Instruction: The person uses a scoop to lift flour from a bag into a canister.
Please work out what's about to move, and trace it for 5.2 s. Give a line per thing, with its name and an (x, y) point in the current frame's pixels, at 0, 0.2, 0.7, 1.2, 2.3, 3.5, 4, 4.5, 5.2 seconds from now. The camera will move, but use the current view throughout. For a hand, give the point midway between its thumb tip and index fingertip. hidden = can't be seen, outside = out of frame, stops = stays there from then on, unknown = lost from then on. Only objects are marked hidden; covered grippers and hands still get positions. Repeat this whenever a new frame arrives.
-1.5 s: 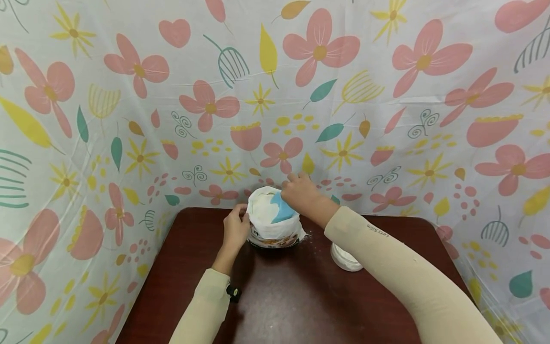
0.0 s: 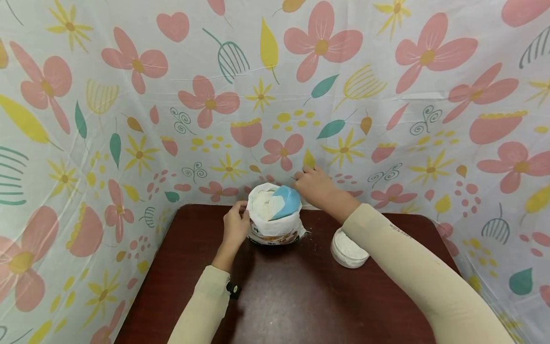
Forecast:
light blue plastic scoop: (289, 200) (290, 198) (293, 198) (295, 197) (326, 203) (372, 227) (375, 235) stops
right hand: (308, 189) (311, 187) (319, 191) (325, 196) (360, 210) (407, 232) (406, 234) (401, 231) (397, 226)

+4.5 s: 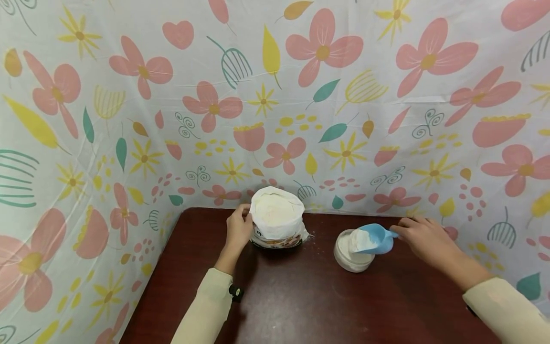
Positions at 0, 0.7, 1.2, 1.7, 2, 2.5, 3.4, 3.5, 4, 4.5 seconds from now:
right hand: (404, 235) (400, 230) (400, 229) (403, 227) (403, 226) (399, 223) (403, 221) (404, 220) (406, 220) (406, 228)

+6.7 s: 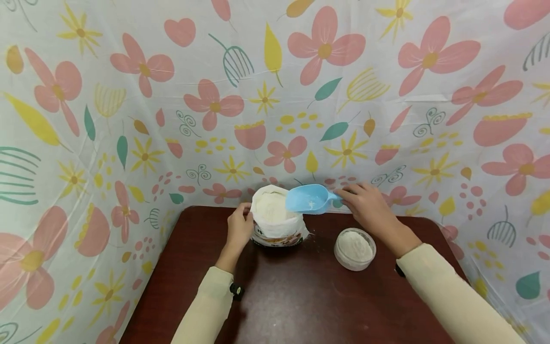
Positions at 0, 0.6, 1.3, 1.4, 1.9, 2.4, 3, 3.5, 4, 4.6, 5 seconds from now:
light blue plastic scoop: (312, 199) (305, 196) (297, 199) (296, 200) (290, 204) (287, 205) (283, 206) (281, 207) (278, 207) (282, 206) (286, 202)
right hand: (346, 197) (329, 185) (314, 186) (312, 186) (308, 192) (307, 195) (305, 197) (302, 200) (299, 201) (304, 199) (311, 196)

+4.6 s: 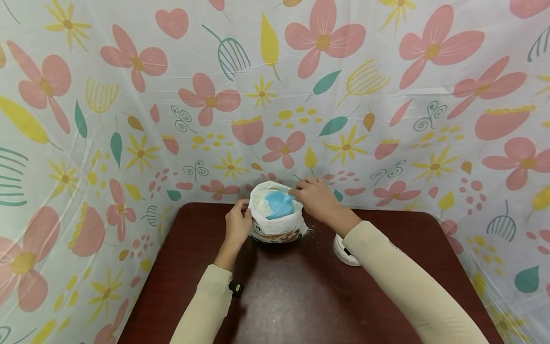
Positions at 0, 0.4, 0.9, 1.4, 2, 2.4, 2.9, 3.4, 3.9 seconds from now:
light blue plastic scoop: (280, 203) (285, 199) (291, 196) (293, 195) (300, 198) (315, 201) (340, 205) (359, 217) (374, 225)
right hand: (302, 196) (310, 192) (320, 193) (325, 199) (333, 203) (351, 208) (378, 215) (400, 227) (413, 229)

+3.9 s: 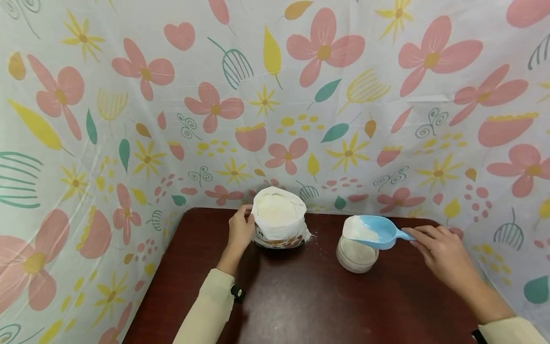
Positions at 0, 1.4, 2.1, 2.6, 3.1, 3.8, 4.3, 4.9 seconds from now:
right hand: (415, 235) (407, 229) (399, 226) (402, 224) (401, 220) (401, 222) (403, 222) (413, 219)

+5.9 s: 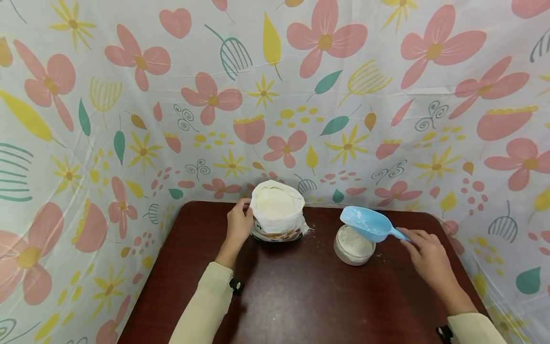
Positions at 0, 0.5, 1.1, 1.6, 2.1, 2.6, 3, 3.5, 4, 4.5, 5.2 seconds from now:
light blue plastic scoop: (370, 224) (361, 212) (345, 199) (326, 190) (312, 191) (305, 193) (304, 192) (301, 194) (295, 198) (291, 199) (285, 200)
right hand: (409, 236) (400, 224) (384, 205) (365, 192) (344, 184) (328, 178) (322, 176) (319, 179) (314, 182) (310, 185) (306, 186)

